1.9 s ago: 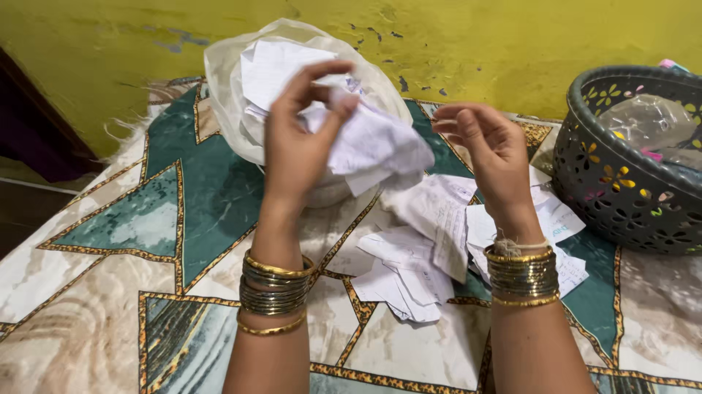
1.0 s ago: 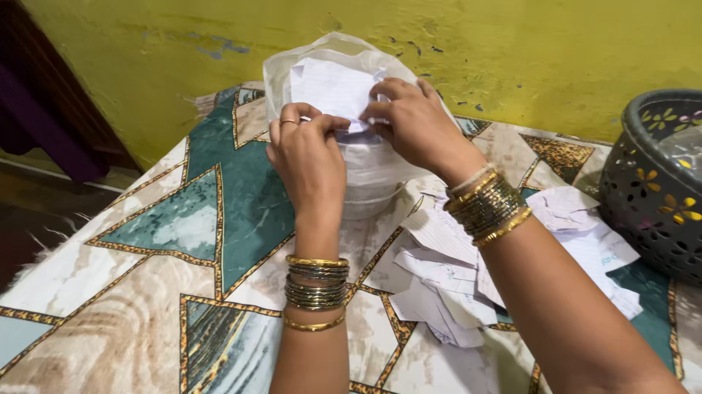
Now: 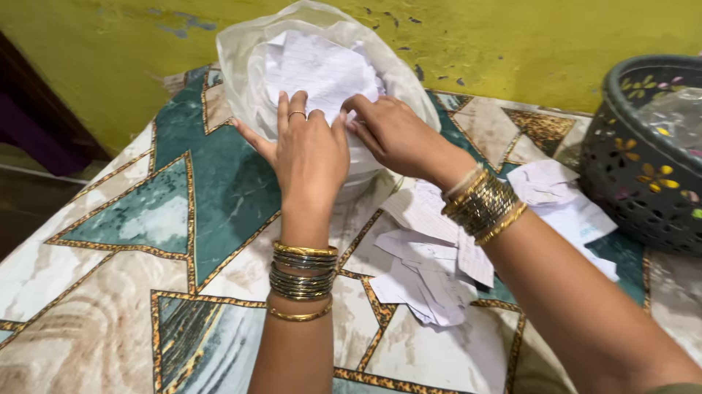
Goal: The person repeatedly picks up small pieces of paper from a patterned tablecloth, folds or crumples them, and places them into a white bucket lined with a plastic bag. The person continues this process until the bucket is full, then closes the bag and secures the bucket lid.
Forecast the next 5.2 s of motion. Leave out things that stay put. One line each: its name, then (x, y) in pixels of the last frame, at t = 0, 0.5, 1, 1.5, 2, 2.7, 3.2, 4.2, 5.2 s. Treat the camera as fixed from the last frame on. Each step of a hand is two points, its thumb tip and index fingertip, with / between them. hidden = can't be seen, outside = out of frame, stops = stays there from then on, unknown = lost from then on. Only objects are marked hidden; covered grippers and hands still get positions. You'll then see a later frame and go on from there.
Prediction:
creased pinkish written paper: (420, 208) (420, 208) (444, 210) (464, 217) (459, 145) (323, 109) (328, 108) (329, 98) (329, 98)
narrow folded written paper: (475, 259) (475, 259) (475, 259) (475, 259) (475, 259) (475, 259) (475, 259) (475, 259) (484, 197)
left hand: (339, 112)/(321, 125) (397, 120)/(387, 89) (438, 220)/(422, 195) (448, 185)/(477, 164) (436, 107)/(446, 90) (317, 107)/(322, 97) (325, 102)/(314, 111) (467, 164)/(471, 147) (458, 207)/(464, 183)
right hand: (350, 126)/(347, 112) (444, 173)/(423, 162) (465, 182)/(455, 160) (470, 206)/(454, 163) (467, 154)/(464, 116) (348, 120)/(336, 117) (329, 118)/(345, 133) (480, 206)/(463, 186) (479, 195)/(483, 182)

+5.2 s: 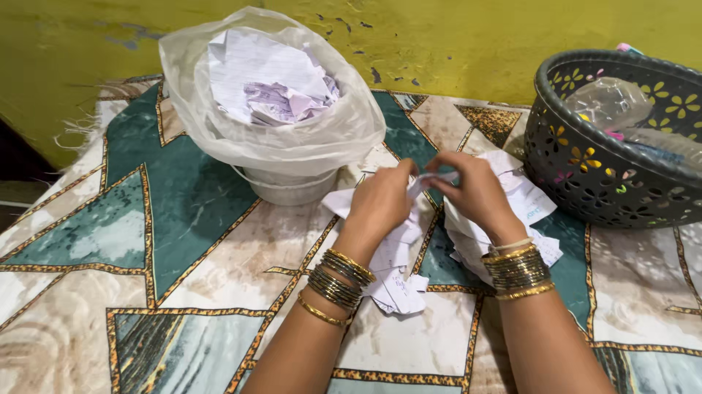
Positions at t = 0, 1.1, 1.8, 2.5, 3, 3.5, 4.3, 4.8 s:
narrow folded written paper: (430, 182) (284, 114) (298, 107) (284, 104) (284, 104) hidden hidden hidden
torn white paper with blue writing: (393, 235) (393, 235) (393, 235) (386, 229) (404, 194) (294, 59) (259, 104) (275, 116)
left hand: (410, 195)/(413, 172) (259, 114)/(259, 129) (280, 112)/(274, 113) (390, 184)/(401, 169) (395, 192)/(396, 138) (270, 99)/(265, 70) (249, 117)/(235, 88) (256, 120)/(267, 99)
right hand: (427, 181)/(430, 169) (330, 128)/(309, 119) (347, 133)/(315, 107) (407, 230)/(400, 193) (417, 180)/(420, 156) (359, 135)/(366, 74) (299, 131)/(279, 112) (289, 127)/(294, 124)

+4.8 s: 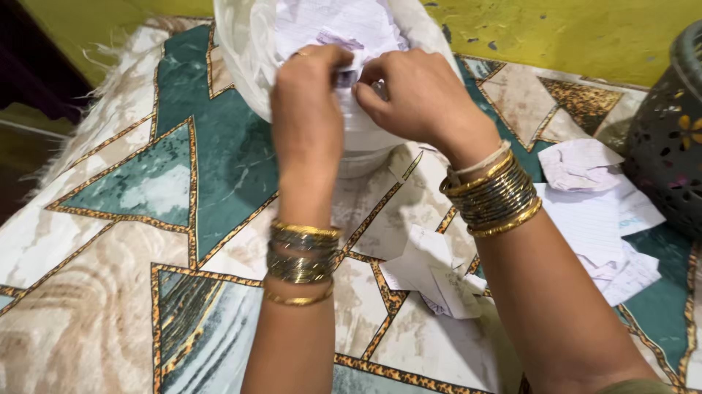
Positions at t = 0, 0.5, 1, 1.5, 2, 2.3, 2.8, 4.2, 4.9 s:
torn white paper with blue writing: (349, 74) (354, 67) (376, 60) (404, 51) (347, 64) (347, 64) (347, 64) hidden hidden
rounded crumpled pink paper: (580, 165) (580, 165) (580, 165) (580, 165) (575, 158) (492, 153) (463, 158) (441, 193) (441, 193)
large lined paper sheet: (581, 219) (581, 219) (581, 219) (552, 208) (533, 201) (479, 223) (481, 219) (414, 15) (348, 56)
white paper with teal lettering: (639, 209) (639, 209) (639, 209) (639, 209) (639, 209) (639, 209) (595, 172) hidden hidden
left hand: (327, 79)/(345, 53) (348, 71)/(346, 82) (356, 57)/(350, 58) (387, 33)/(382, 25) (511, 183)/(511, 164) (499, 176)/(491, 146) (513, 224)/(508, 183) (353, 64)/(377, 18) (346, 71)/(337, 83)
right hand: (364, 90)/(368, 87) (367, 70)/(390, 92) (378, 79)/(381, 65) (483, 139)/(490, 102) (542, 190)/(574, 170) (471, 203)/(484, 180) (575, 188)/(593, 160) (458, 25)/outside (387, 72)/(372, 74)

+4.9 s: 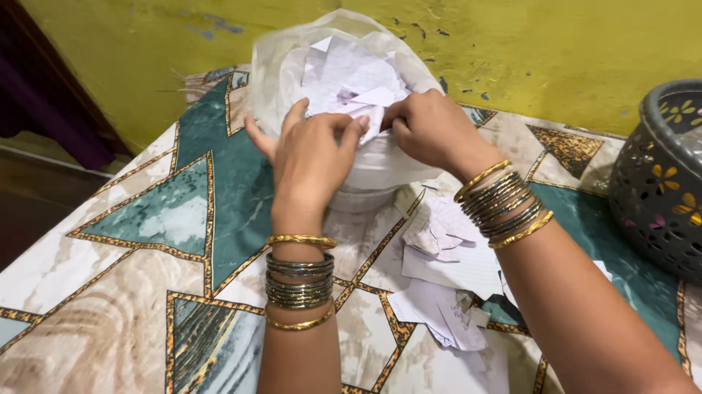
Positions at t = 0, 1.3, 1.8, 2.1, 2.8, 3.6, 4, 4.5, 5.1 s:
rounded crumpled pink paper: (441, 228) (441, 228) (427, 240) (516, 154) (402, 85) (398, 96) (407, 86) (405, 60) (405, 60)
large lined paper sheet: (367, 109) (396, 99) (387, 94) hidden hidden hidden hidden hidden hidden
left hand: (363, 121)/(353, 130) (369, 111)/(368, 109) (441, 133)/(449, 125) (405, 114)/(421, 102) (367, 128)/(360, 98) (378, 132)/(379, 128) (381, 124)/(385, 115) (389, 117)/(392, 100) (386, 116)/(395, 97)
right hand: (398, 121)/(383, 122) (465, 179)/(458, 164) (428, 252)/(429, 234) (499, 161)/(510, 154) (383, 131)/(387, 100) (391, 123)/(400, 141) (405, 143)/(398, 119) (449, 205)/(438, 189) (457, 245)/(451, 228)

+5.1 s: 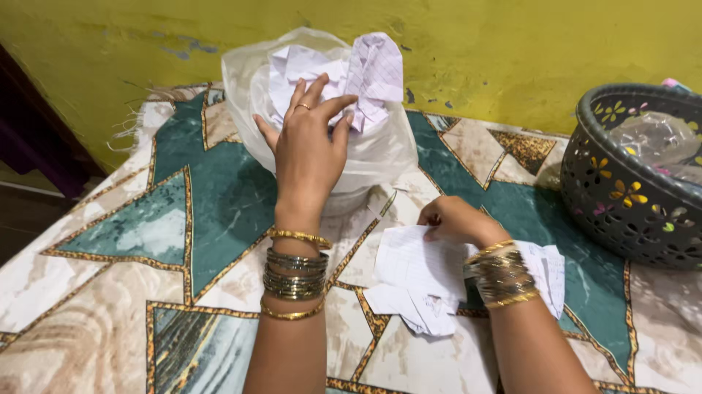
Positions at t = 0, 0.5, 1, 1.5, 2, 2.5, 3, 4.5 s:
flat white lined paper: (419, 260) (424, 40) (300, 87) (275, 82) (317, 65) stops
left hand: (349, 121)/(356, 104) (287, 90)/(298, 65) (281, 104)/(283, 80) (298, 112)/(297, 88) (314, 104)/(313, 75) (438, 131)/(449, 116) (490, 218)/(499, 210) (295, 111)/(323, 93)
right hand: (427, 239)/(420, 224) (465, 62)/(452, 30) (300, 110)/(300, 105) (301, 111)/(302, 86) (366, 69)/(371, 45) (455, 141)/(451, 129) (514, 244)/(504, 210) (389, 113)/(360, 93)

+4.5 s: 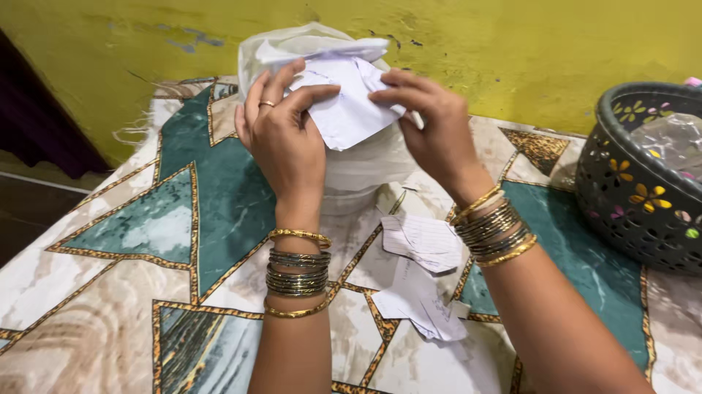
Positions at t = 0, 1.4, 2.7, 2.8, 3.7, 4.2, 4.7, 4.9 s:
white paper with teal lettering: (349, 101) (333, 112) (359, 105) (356, 104) hidden hidden hidden hidden
pinkish ruled written paper: (422, 242) (422, 242) (418, 236) (438, 218) (340, 87) (372, 78) (359, 78) (370, 68)
left hand: (306, 110)/(336, 92) (345, 129)/(330, 137) (361, 130)/(328, 66) (356, 117)/(325, 64) (324, 137)/(308, 95) (343, 132)/(342, 102) (349, 133)/(352, 100) (357, 135)/(359, 92)
right hand: (404, 113)/(374, 92) (351, 128)/(373, 139) (422, 231)/(419, 212) (437, 208)/(434, 188) (331, 109)/(334, 97) (350, 112)/(354, 115) (359, 102)/(364, 70) (377, 102)/(383, 58)

